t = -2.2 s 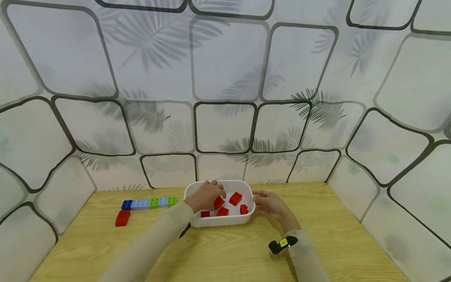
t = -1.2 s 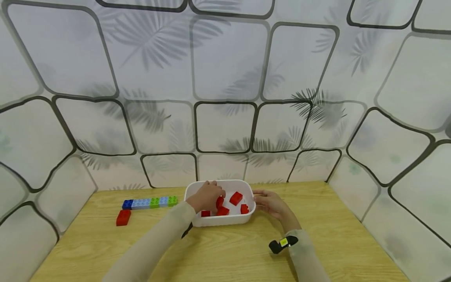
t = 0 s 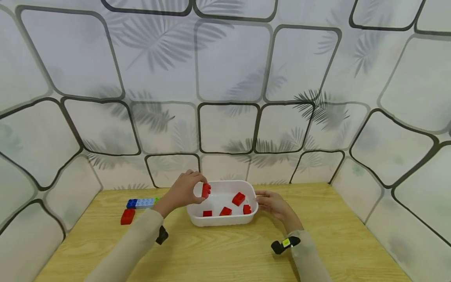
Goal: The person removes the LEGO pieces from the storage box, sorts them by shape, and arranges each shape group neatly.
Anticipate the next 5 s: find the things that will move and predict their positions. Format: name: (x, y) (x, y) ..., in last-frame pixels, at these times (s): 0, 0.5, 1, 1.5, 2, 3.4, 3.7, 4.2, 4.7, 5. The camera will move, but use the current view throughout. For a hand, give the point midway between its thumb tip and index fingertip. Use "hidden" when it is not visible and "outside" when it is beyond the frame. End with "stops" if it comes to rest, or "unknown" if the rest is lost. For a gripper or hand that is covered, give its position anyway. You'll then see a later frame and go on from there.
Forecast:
red LEGO brick: (206, 190) (170, 192) (156, 208) (156, 218) (148, 222) (138, 215) stops
left hand: (206, 192) (171, 195) (156, 210) (156, 218) (148, 223) (136, 217) (137, 217) (138, 215) (159, 203) (180, 197)

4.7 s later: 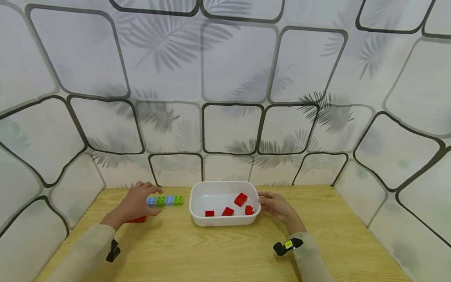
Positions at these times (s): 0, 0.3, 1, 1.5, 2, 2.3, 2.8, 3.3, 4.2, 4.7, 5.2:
left hand: (162, 202) (183, 196) (224, 190) (242, 195) (244, 199) (244, 200) (243, 202) (242, 203) (242, 205) (240, 203) (237, 197)

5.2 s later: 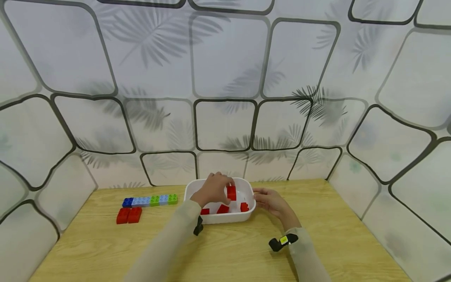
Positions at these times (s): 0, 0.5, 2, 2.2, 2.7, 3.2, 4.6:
red LEGO brick: (231, 193) (214, 187) (148, 206) (148, 209) (145, 213) stops
left hand: (232, 194) (215, 189) (151, 207) (150, 210) (148, 214) (147, 214) (151, 211)

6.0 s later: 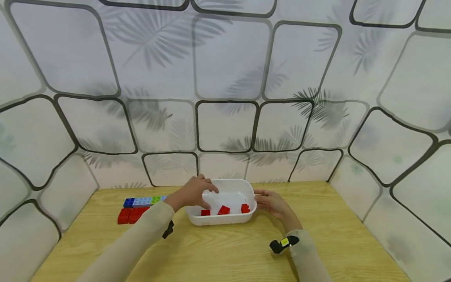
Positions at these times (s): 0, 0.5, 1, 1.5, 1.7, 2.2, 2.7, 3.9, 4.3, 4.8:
red LEGO brick: (223, 210) (223, 210) (229, 208) (228, 205) (226, 204) (221, 202) (216, 196) (171, 185) (164, 192) (160, 201)
left hand: (215, 201) (224, 209) (228, 207) (229, 207) (227, 205) (221, 203) (218, 197) (173, 187) (166, 194) (162, 203)

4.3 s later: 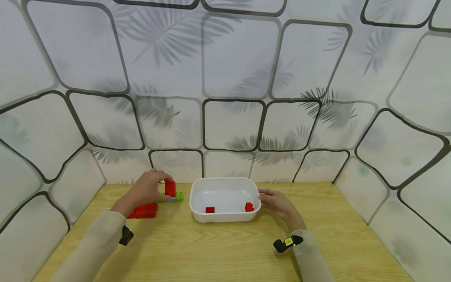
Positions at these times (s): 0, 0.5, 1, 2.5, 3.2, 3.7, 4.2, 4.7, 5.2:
red LEGO brick: (170, 189) (165, 197) (162, 205) (161, 208) stops
left hand: (172, 191) (167, 199) (166, 207) (163, 209) (162, 210) (164, 207) (176, 200) (198, 194) (233, 197)

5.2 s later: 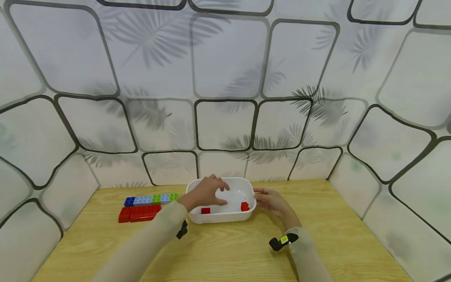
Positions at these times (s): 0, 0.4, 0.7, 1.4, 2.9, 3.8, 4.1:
red LEGO brick: (245, 206) (245, 206) (245, 206) (245, 203) (232, 196) (203, 185) (187, 181)
left hand: (228, 197) (243, 204) (246, 206) (247, 205) (231, 197) (200, 185) (184, 183)

